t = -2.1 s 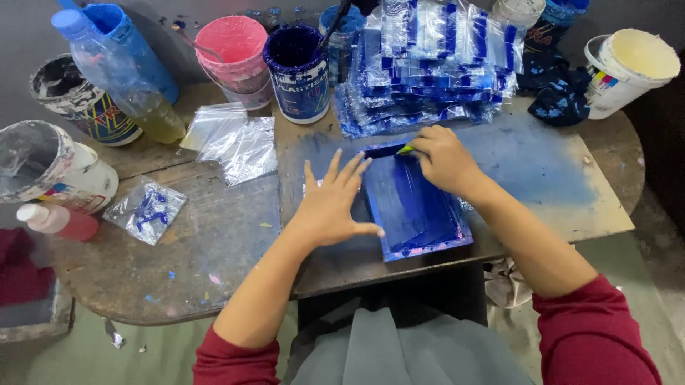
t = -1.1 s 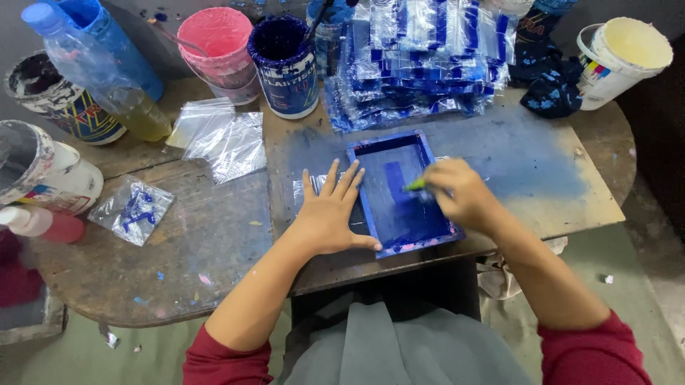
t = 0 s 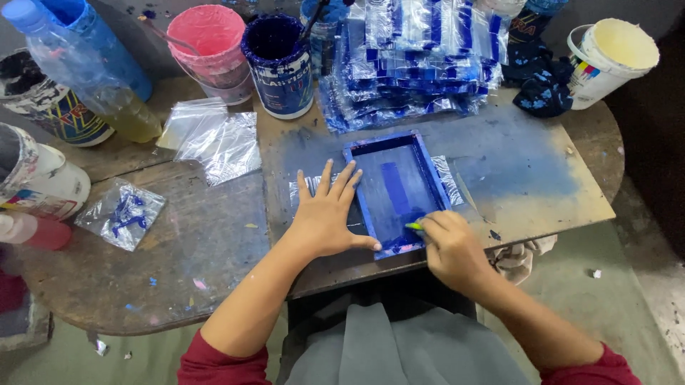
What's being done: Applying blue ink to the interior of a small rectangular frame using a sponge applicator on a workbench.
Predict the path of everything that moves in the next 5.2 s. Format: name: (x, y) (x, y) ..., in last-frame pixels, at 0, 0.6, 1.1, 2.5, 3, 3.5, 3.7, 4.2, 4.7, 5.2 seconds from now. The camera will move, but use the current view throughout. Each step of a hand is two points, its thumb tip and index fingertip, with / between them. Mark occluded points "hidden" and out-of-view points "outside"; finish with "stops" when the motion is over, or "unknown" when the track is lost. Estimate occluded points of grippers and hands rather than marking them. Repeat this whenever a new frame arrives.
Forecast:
yellow sponge applicator: (415, 226) (389, 161) (408, 224) (377, 149) (397, 223) (377, 152) (362, 147) (389, 235) (397, 153) (381, 151)
left hand: (383, 247)/(358, 175) (382, 249)/(356, 178) (383, 242)/(356, 184) (369, 223)/(348, 160) (372, 220)/(349, 160) (349, 177)/(343, 170) (358, 190)/(340, 175) (370, 224)/(349, 165) (341, 178)/(346, 171) (338, 172)/(346, 164)
right hand: (424, 233)/(417, 227) (400, 162)/(395, 159) (422, 225)/(413, 221) (391, 145)/(383, 150) (415, 218)/(398, 220) (388, 153)/(382, 153) (374, 146)/(366, 148) (405, 235)/(393, 235) (408, 153)/(403, 153) (395, 149)/(387, 152)

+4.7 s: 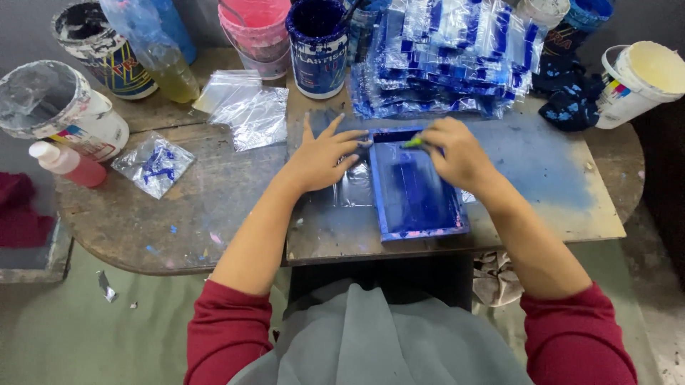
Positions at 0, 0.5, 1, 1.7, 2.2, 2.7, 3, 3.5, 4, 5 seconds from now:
yellow sponge applicator: (414, 142) (399, 139) (398, 160) (419, 161) (418, 181) (429, 172) (420, 135) (436, 211) (407, 215) (425, 183)
left hand: (358, 156)/(363, 151) (356, 152)/(363, 146) (374, 184)/(368, 141) (383, 191)/(369, 143) stops
right hand: (425, 144)/(420, 143) (413, 138)/(405, 141) (414, 158)/(401, 161) (434, 161)/(423, 163) (434, 181)/(422, 179) (440, 174)/(432, 172) (431, 134)/(426, 137) (450, 214)/(442, 213) (414, 222)/(409, 215) (438, 189)/(431, 183)

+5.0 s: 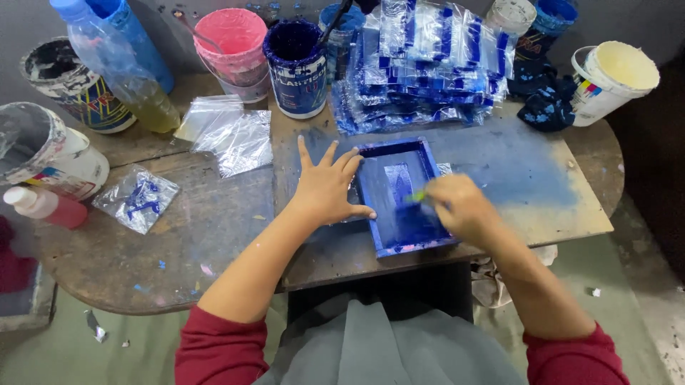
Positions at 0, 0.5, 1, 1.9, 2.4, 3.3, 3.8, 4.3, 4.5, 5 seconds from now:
yellow sponge applicator: (416, 197) (402, 156) (415, 228) (395, 201) (390, 184) (395, 214) (390, 181) (412, 208) (399, 151) (412, 210)
left hand: (377, 214)/(359, 161) (381, 232)/(364, 177) (382, 234)/(365, 175) (387, 232)/(357, 184) stops
right hand: (429, 202)/(422, 197) (415, 157)/(404, 155) (433, 225)/(417, 227) (411, 199)/(400, 204) (403, 183)/(394, 184) (409, 214)/(399, 216) (403, 178)/(394, 182) (427, 206)/(414, 208) (413, 151)/(404, 153) (427, 210)/(414, 211)

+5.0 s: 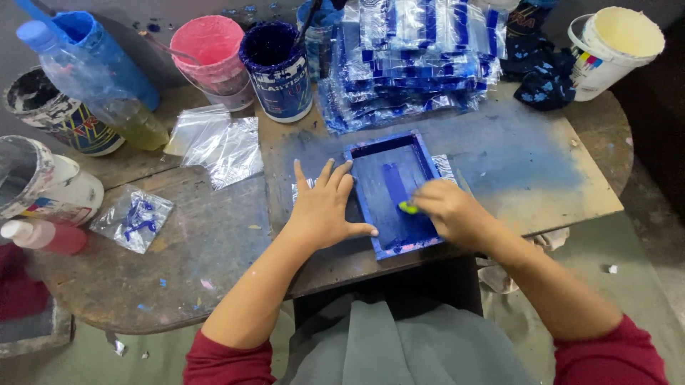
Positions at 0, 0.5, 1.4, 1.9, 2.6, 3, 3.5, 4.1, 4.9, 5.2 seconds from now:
yellow sponge applicator: (409, 207) (414, 159) (430, 225) (388, 167) (407, 155) (404, 178) (403, 189) (392, 190) (361, 150) (380, 203)
left hand: (381, 233)/(348, 189) (366, 205)/(348, 167) (362, 210)/(348, 169) (360, 207)/(347, 171) (369, 211)/(347, 172) (367, 211)/(344, 173) stops
right hand: (424, 206)/(411, 208) (425, 162)/(420, 165) (447, 224)/(431, 222) (400, 166)/(394, 166) (418, 159)/(414, 156) (417, 174)/(406, 181) (416, 187)/(405, 189) (404, 185)/(396, 190) (373, 148)/(364, 152) (394, 198)/(382, 201)

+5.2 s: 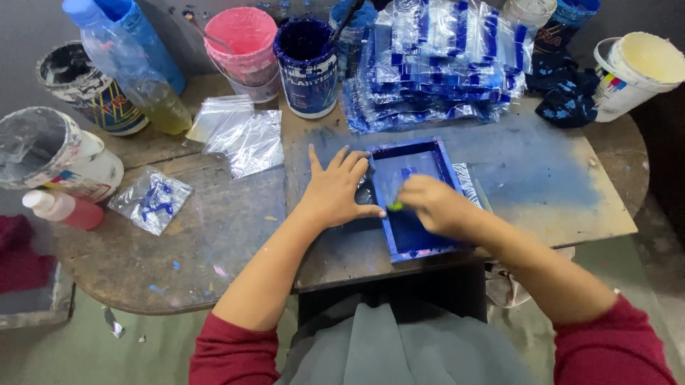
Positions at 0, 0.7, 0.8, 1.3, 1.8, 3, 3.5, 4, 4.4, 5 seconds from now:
yellow sponge applicator: (395, 206) (396, 150) (400, 161) (428, 230) (410, 149) (435, 242) stops
left hand: (386, 214)/(363, 177) (386, 215)/(367, 170) (386, 214)/(367, 169) (386, 215)/(365, 174) (392, 237)/(374, 183) (390, 237)/(371, 190) (380, 193)/(360, 179) (386, 194)/(364, 199) stops
right hand: (412, 202)/(399, 205) (410, 146)/(403, 154) (412, 159)/(403, 168) (440, 230)/(432, 237) (419, 147)/(416, 151) (460, 248)/(446, 240) (481, 183)/(478, 171) (471, 190)/(465, 179) (471, 193)/(467, 183) (472, 194)/(467, 185)

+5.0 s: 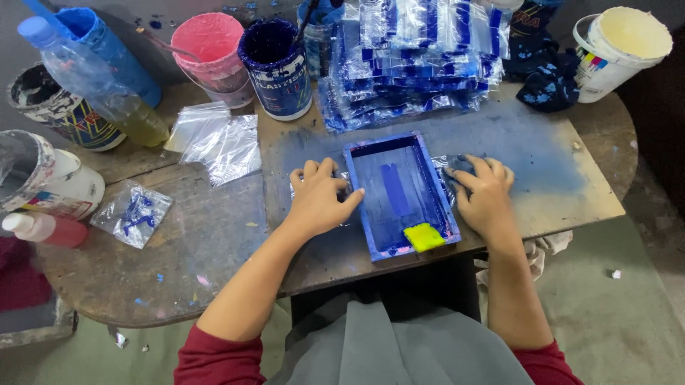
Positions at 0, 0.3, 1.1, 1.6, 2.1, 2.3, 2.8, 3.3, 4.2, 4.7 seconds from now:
yellow sponge applicator: (424, 236) (424, 236) (403, 241) (364, 229) (368, 232) (372, 230) (383, 237) (389, 246) stops
blue rectangular screen printing frame: (400, 196) (400, 196) (389, 192) (346, 185) (349, 188) (354, 186) (363, 192) (366, 199) stops
left hand: (361, 193)/(343, 203) (366, 200)/(347, 213) (346, 198)/(335, 207) (307, 189)/(295, 196) (311, 190)/(300, 194) (315, 188)/(303, 196) (324, 192)/(312, 204) (327, 204)/(313, 216) (327, 200)/(310, 215) (324, 198)/(310, 213)
right hand: (458, 186)/(452, 177) (458, 186)/(452, 177) (457, 187)/(450, 175) (470, 166)/(463, 152) (418, 155)/(411, 151) (394, 137)/(383, 121) (398, 138)/(388, 118) (398, 141)/(389, 129) stops

